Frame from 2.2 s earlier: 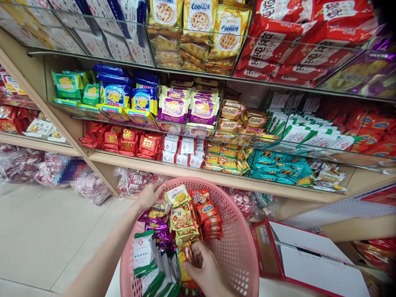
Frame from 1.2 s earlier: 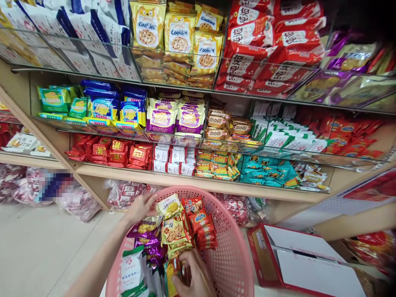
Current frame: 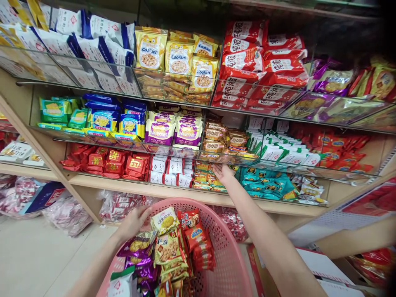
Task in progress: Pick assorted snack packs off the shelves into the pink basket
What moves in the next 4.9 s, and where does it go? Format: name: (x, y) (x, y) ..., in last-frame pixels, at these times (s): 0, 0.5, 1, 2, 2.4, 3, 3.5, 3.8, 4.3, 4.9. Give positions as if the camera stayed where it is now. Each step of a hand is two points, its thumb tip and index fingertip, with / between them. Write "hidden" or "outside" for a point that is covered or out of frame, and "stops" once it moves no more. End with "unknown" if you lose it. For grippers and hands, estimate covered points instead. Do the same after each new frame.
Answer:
pink plastic basket: (177, 266) (177, 264) (177, 266) (177, 283) (177, 284) (178, 285) (178, 286) (177, 285) (175, 275) (176, 267)
orange and green snack pack: hidden (219, 171) (218, 175) (187, 278) outside outside outside outside outside outside
right hand: (221, 162)/(220, 163) (221, 163)/(222, 165) (218, 176)/(222, 179) (191, 280)/(189, 265) outside/(176, 278) outside outside/(162, 296) outside/(164, 290) outside/(170, 282) (206, 162)/(207, 163)

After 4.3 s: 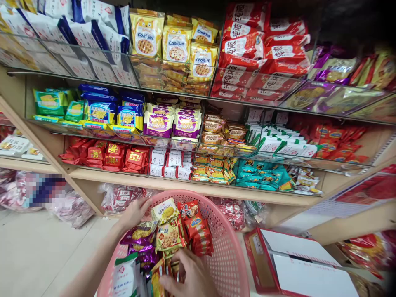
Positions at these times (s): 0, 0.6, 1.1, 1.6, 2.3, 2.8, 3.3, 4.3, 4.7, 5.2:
pink plastic basket: (175, 259) (177, 252) (177, 248) (176, 249) (176, 257) (176, 262) stops
orange and green snack pack: hidden hidden hidden (216, 165) (208, 210) (190, 275) (186, 280) (173, 286) (164, 289) (156, 281)
right hand: (164, 280)/(171, 265) (205, 154)/(206, 156) (204, 151)/(203, 153) (214, 161)/(217, 164) (217, 207)/(215, 205) (193, 250)/(187, 249) (193, 259)/(184, 253) outside/(169, 272) (164, 277)/(167, 278) (154, 280)/(157, 272)

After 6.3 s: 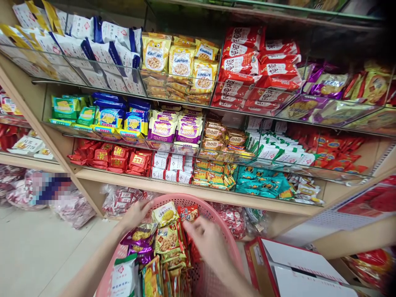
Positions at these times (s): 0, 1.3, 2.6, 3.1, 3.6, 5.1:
orange and green snack pack: hidden hidden (175, 252) (151, 284) (147, 284) (144, 286)
right hand: (187, 225)/(192, 235) (220, 167)/(218, 161) (177, 249)/(180, 226) (151, 288)/(154, 265) (152, 286)/(155, 264) (179, 169)/(178, 159)

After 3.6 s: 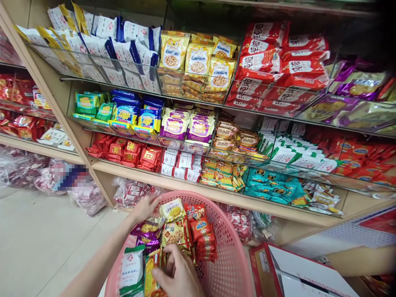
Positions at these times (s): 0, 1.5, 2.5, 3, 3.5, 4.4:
pink plastic basket: (179, 261) (179, 262) (179, 261) (179, 269) (177, 269) (178, 264)
white and red snack pack: hidden hidden (191, 168) (209, 274) (210, 288) (205, 285)
right hand: (158, 275)/(162, 255) (188, 167)/(187, 156) (184, 168)/(182, 165) (213, 268)/(208, 261) (213, 291)/(205, 277) (205, 288)/(202, 275)

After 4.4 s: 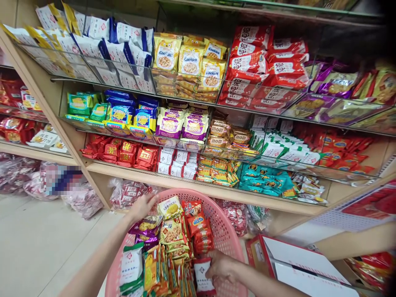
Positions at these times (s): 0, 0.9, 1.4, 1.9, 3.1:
pink plastic basket: (177, 258) (179, 255) (179, 254) (179, 249) (178, 248)
white and red snack pack: (204, 276) (201, 272) (198, 269) (200, 262) (200, 262)
right hand: (204, 279)/(201, 268) (212, 271)/(200, 257) (208, 265)/(199, 255) unknown

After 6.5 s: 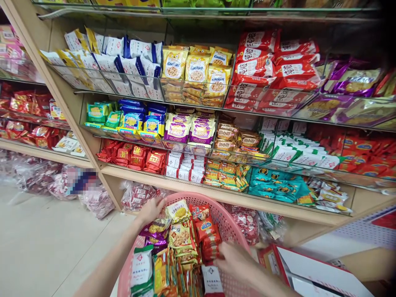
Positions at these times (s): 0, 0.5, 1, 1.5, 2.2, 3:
pink plastic basket: (187, 262) (187, 254) (186, 252) (186, 251) (187, 255) (188, 267)
white and red snack pack: hidden hidden hidden hidden (182, 167) (215, 281)
right hand: (217, 259)/(220, 259) (180, 172)/(175, 166) (174, 165)/(170, 156) (174, 164)/(169, 157) (177, 173)/(172, 168) (217, 284)/(217, 271)

